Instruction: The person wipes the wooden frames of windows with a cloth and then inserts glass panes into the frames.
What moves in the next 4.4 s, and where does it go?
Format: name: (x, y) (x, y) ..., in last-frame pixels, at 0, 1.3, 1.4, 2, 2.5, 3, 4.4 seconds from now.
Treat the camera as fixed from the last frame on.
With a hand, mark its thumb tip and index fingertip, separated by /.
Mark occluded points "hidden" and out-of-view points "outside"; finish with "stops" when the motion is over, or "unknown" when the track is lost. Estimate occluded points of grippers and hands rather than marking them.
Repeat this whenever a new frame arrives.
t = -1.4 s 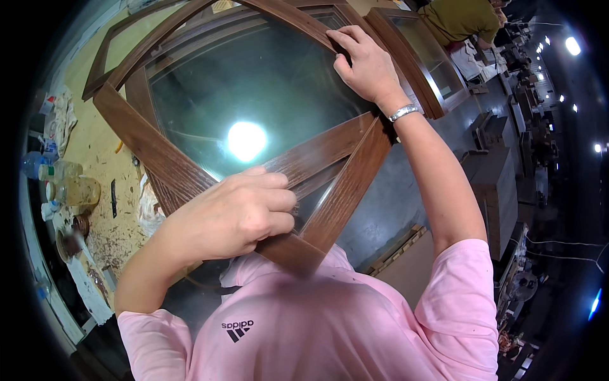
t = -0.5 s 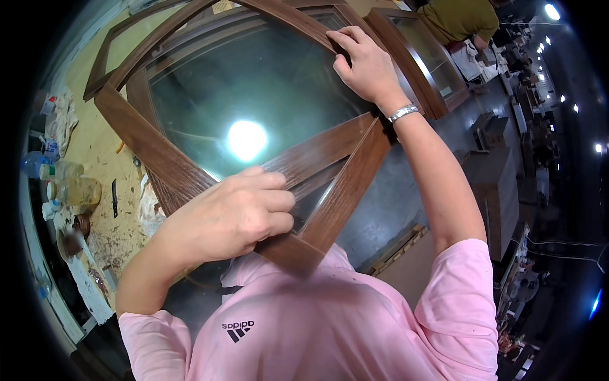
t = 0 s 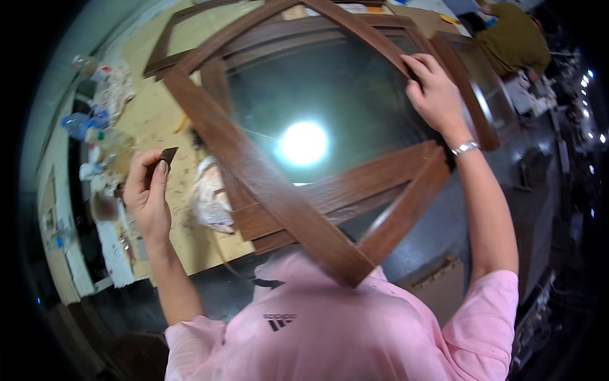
brown wooden window frame with glass: (309, 133) (331, 123) (331, 120) (321, 125) (320, 121) (322, 124) (318, 116)
stained white cloth: (211, 195) (301, 149) (302, 156) (293, 152) (296, 148) (271, 126) (308, 146)
small flat scraper blade: (167, 156) (168, 207) stops
left hand: (162, 165)/(163, 153) (325, 235)/(340, 224) (324, 239)/(343, 236) (313, 241)/(329, 239) (334, 237)/(343, 233) (315, 201)/(314, 198) (341, 232)/(351, 229)
right hand: (415, 80)/(407, 60) (400, 82)/(400, 65) (396, 82)/(392, 62) (398, 82)/(399, 65) (396, 82)/(397, 66) (400, 81)/(401, 65) (400, 73)/(395, 55)

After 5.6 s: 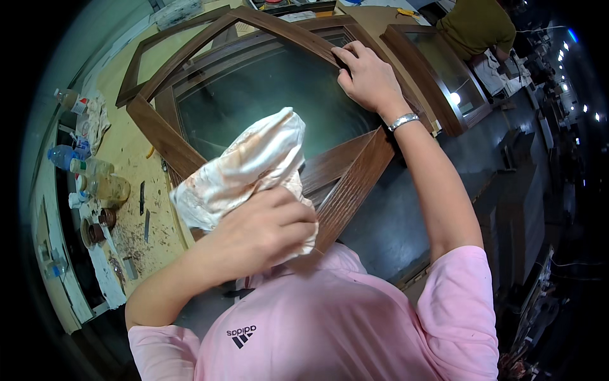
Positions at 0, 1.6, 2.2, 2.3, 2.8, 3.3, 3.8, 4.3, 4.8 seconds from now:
brown wooden window frame with glass: (262, 129) (261, 121) (252, 124) (248, 131) (237, 127) (236, 123) (237, 131) stops
stained white cloth: (249, 171) (384, 61) (297, 88) (297, 115) (266, 151) (266, 146) (248, 132) (260, 149) (262, 144)
left hand: (293, 243)/(305, 232) (247, 242)/(241, 237) (292, 259)/(292, 239) (271, 260)/(273, 240) (250, 259)/(248, 234) (247, 258)/(247, 235) (249, 257)/(252, 239) (249, 255)/(253, 236) (249, 255)/(251, 234)
right hand: (345, 68)/(338, 51) (492, 10)/(482, 3) (285, 114)/(279, 118) (274, 173)/(264, 174) (283, 230)/(265, 241) (276, 231)/(259, 240) (275, 177)/(261, 185) (280, 219)/(261, 236) (274, 214)/(255, 227)

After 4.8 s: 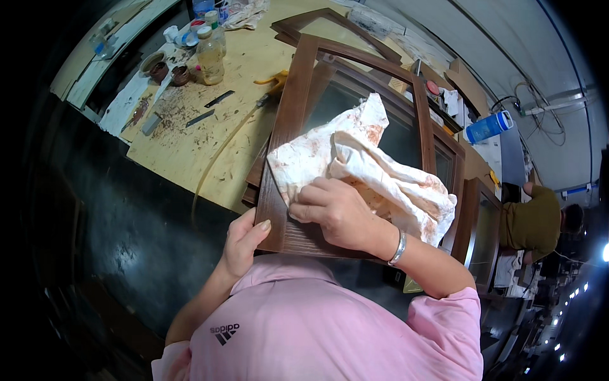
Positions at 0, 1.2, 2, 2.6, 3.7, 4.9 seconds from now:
brown wooden window frame with glass: (350, 143) (347, 146) (352, 149) (347, 154) (323, 130) (346, 131)
stained white cloth: (360, 170) (365, 168) (370, 175) (419, 188) (393, 187) (400, 184)
narrow putty knife with brown filler: (163, 88) (163, 88) (163, 88) (163, 88) (163, 88) (136, 131)
left hand: (265, 222)/(280, 211) (263, 221)/(276, 213) (262, 224)/(275, 213) (256, 227)/(269, 218) (225, 174)/(236, 180) (130, 136)/(126, 134)
right hand: (316, 216)/(297, 210) (314, 211)/(300, 203) (324, 230)/(310, 219) (392, 228)/(390, 217) (340, 248)/(341, 225) (366, 225)/(371, 230)

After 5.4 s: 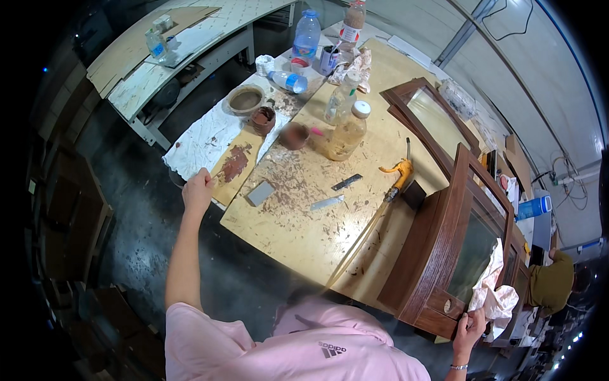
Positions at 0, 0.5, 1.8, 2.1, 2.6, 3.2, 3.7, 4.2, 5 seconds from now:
brown wooden window frame with glass: (462, 243) (462, 242) (463, 241) (463, 241) (463, 242) (461, 241) (461, 247) (460, 253) (463, 257)
narrow putty knife with brown filler: (215, 175) (217, 179) (214, 183) (208, 180) (219, 180) (212, 185) (221, 181) (400, 297) (444, 313)
left hand: (211, 181)/(205, 182) (210, 184)/(207, 184) (208, 189)/(208, 194) (203, 188)/(200, 193) (217, 186)/(215, 187) (210, 188)/(210, 190) (205, 190)/(206, 187) (353, 289)/(352, 275) (395, 319)/(409, 312)
right hand: (466, 316)/(469, 319) (466, 315)/(470, 319) (467, 314)/(470, 316) (467, 314)/(470, 317) (466, 314)/(469, 318) (466, 314)/(469, 317) (464, 310)/(467, 312) (456, 313)/(461, 316) (450, 321)/(459, 320)

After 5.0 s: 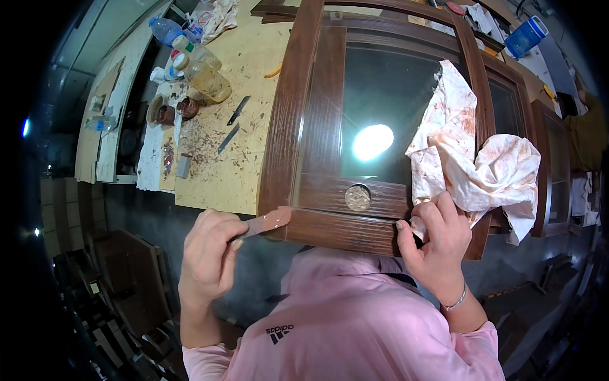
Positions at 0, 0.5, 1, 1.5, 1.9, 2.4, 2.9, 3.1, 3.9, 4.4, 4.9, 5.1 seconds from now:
brown wooden window frame with glass: (376, 114) (378, 114) (379, 114) (374, 110) (374, 103) (378, 97) (373, 101) (366, 102) (381, 102) (387, 102) (386, 98) (392, 98)
stained white cloth: (466, 157) (468, 157) (467, 158) (468, 159) (468, 156) (470, 153) (466, 148) (460, 150) (393, 157) (391, 158) (384, 158) (384, 157)
narrow putty knife with brown filler: (265, 223) (266, 223) (266, 222) (228, 200) (169, 167) (173, 173) (171, 176) stops
left hand: (240, 237)/(242, 227) (239, 236)/(244, 226) (238, 239)/(243, 225) (189, 213)/(195, 203) (167, 183)/(172, 176) (170, 183)/(170, 180) (167, 177)/(167, 176) (189, 164)/(191, 159) (271, 197)/(272, 182) (273, 197)/(273, 183) stops
right hand: (403, 224)/(418, 220) (402, 224)/(418, 221) (401, 224)/(418, 222) (401, 221)/(417, 219) (416, 215)/(426, 216) (431, 212)/(438, 214) (424, 205)/(431, 209) (415, 196)/(423, 205) (299, 213)/(304, 201) (303, 202)/(307, 199) (311, 188)/(314, 186) (321, 199)/(314, 196)

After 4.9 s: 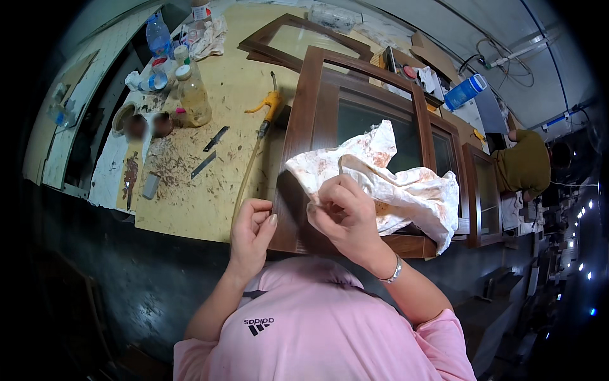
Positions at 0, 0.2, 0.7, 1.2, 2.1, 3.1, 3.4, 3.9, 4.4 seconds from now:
brown wooden window frame with glass: (360, 145) (363, 145) (359, 146) (359, 146) (354, 152) stops
stained white cloth: (376, 183) (373, 184) (370, 183) (373, 181) (383, 176) (328, 114) (202, 178) (290, 222) (286, 190)
left hand: (273, 218)/(272, 207) (274, 218)/(273, 206) (272, 218)/(270, 205) (271, 217)/(270, 205) (252, 215)/(248, 200) (271, 93)/(263, 43) (144, 172)/(161, 131) (278, 233)/(275, 217) (279, 192)/(278, 182)
right hand: (316, 207)/(322, 204) (321, 217)/(319, 213) (310, 229)/(307, 224) (300, 213)/(304, 208) (349, 197)/(343, 193) (419, 202)/(452, 154) (351, 262)/(359, 221) (345, 261)/(349, 226) (346, 261)/(349, 227)

